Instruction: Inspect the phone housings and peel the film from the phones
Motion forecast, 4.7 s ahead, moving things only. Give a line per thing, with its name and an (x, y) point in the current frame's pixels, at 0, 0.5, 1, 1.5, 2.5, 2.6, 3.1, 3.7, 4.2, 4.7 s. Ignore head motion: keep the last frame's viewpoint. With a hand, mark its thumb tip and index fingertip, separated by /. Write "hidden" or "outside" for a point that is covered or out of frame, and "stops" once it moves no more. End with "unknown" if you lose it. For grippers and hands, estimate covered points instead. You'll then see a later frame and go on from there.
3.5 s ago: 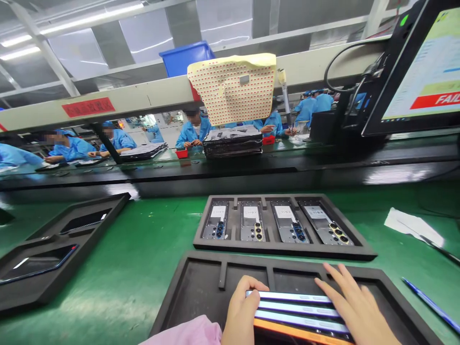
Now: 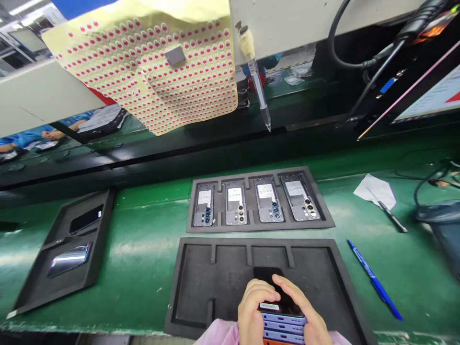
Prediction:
stack of blue and orange phones: (281, 314) (281, 314) (281, 314) (280, 312) (279, 307) (279, 307) (279, 302) (275, 286) (275, 280) (274, 278)
left hand: (257, 317)/(277, 304) (258, 318)/(278, 304) (257, 318)/(278, 306) (256, 309)/(276, 298) (255, 305)/(275, 296) (255, 306)/(276, 296) (255, 301)/(274, 292) (247, 271)/(269, 275) (248, 265)/(268, 270) (247, 264)/(267, 268)
right hand: (309, 320)/(281, 290) (309, 322)/(282, 289) (310, 324)/(281, 289) (310, 318)/(282, 284) (310, 317)/(282, 286) (310, 317)/(283, 286) (307, 311)/(280, 280) (300, 279)/(278, 270) (298, 275)/(278, 267) (297, 272)/(277, 264)

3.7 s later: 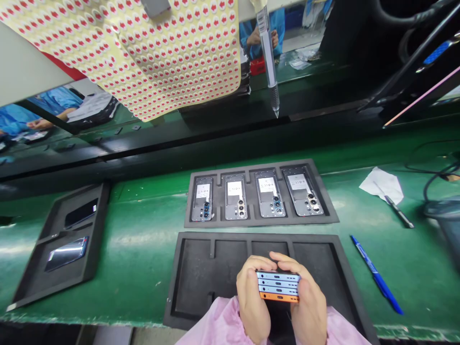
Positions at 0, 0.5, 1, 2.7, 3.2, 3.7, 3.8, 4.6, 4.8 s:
stack of blue and orange phones: (278, 287) (277, 281) (277, 278) (277, 303) (282, 323) outside (292, 331) (279, 301) (274, 313)
left hand: (248, 270)/(271, 275) (249, 264)/(270, 270) (248, 263)/(269, 267) (253, 294)/(244, 271) unknown
right hand: (305, 280)/(280, 269) (302, 275)/(280, 266) (302, 272)/(280, 264) (275, 311)/(277, 280) unknown

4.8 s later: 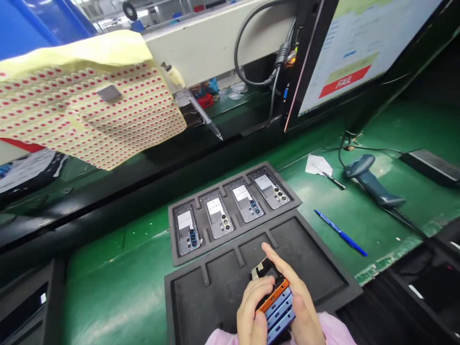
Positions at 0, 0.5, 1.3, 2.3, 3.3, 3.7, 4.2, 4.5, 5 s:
stack of blue and orange phones: (275, 303) (236, 314) (231, 321) (235, 322) (234, 322) (234, 322) (234, 323) (230, 323) (231, 314)
left hand: (258, 309)/(266, 286) (215, 311)/(232, 303) (209, 316)/(214, 290) (214, 320)/(228, 307) (208, 326)/(228, 307) (198, 337)/(225, 301) (207, 320)/(229, 297) (211, 320)/(225, 298) (202, 309)/(222, 283)
right hand: (294, 295)/(269, 255) (250, 296)/(233, 276) (252, 313)/(233, 281) (257, 313)/(237, 282) (257, 312)/(237, 284) (257, 311)/(238, 284) (258, 311)/(238, 285) (234, 344)/(231, 290) (241, 315)/(227, 312)

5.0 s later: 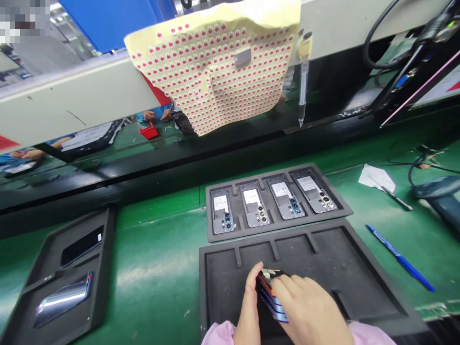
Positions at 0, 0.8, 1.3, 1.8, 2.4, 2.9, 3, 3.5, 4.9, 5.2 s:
stack of blue and orange phones: (274, 297) (302, 281) (287, 280) (288, 283) (288, 284) (290, 285) (290, 285) (275, 277) (284, 295) (283, 297)
left hand: (244, 284)/(258, 268) (257, 269)/(266, 263) (252, 274)/(254, 265) (248, 275)/(256, 267) (248, 277)/(256, 269) (230, 279)/(234, 265) (227, 283)/(231, 267) (243, 278)/(257, 255) (250, 289)/(264, 265) (250, 287)/(271, 281)
right hand: (289, 301)/(274, 294) (317, 298)/(317, 275) (305, 290)/(302, 260) (294, 291)/(290, 255) (309, 289)/(297, 256) (258, 281)/(250, 264) (260, 280)/(250, 269) (269, 291)/(274, 260) (317, 288)/(288, 257) unknown

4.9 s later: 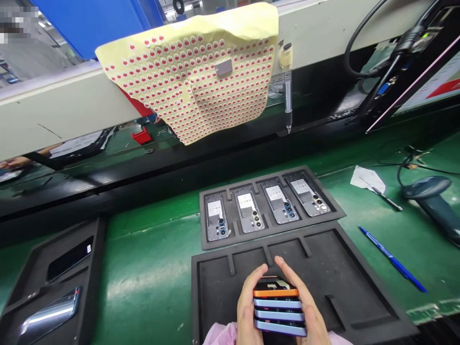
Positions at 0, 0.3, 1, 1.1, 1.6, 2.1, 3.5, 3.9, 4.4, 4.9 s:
stack of blue and orange phones: (277, 307) (276, 309) (270, 301) (275, 299) (301, 287) (277, 286) (275, 288) (271, 283) (276, 289) (263, 272)
left hand: (242, 301)/(258, 274) (243, 300)/(265, 291) (249, 283)/(261, 276) (250, 279)/(262, 277) (251, 267)/(266, 275) (235, 281)/(247, 283) (263, 298)/(262, 285) (288, 300)/(275, 280) (274, 260)/(278, 271) (247, 276)/(248, 264)

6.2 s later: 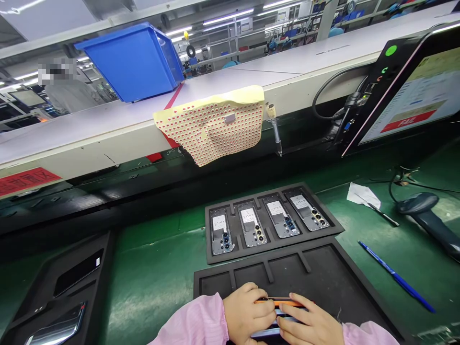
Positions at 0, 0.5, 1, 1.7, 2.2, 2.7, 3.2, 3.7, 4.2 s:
left hand: outside/(274, 317) (269, 344)/(275, 316) (270, 339)/(275, 315) (271, 318)/(275, 314) (270, 335)/(276, 313) (269, 339)/(275, 313) stops
right hand: (291, 337)/(280, 334) (280, 331)/(276, 335) unknown

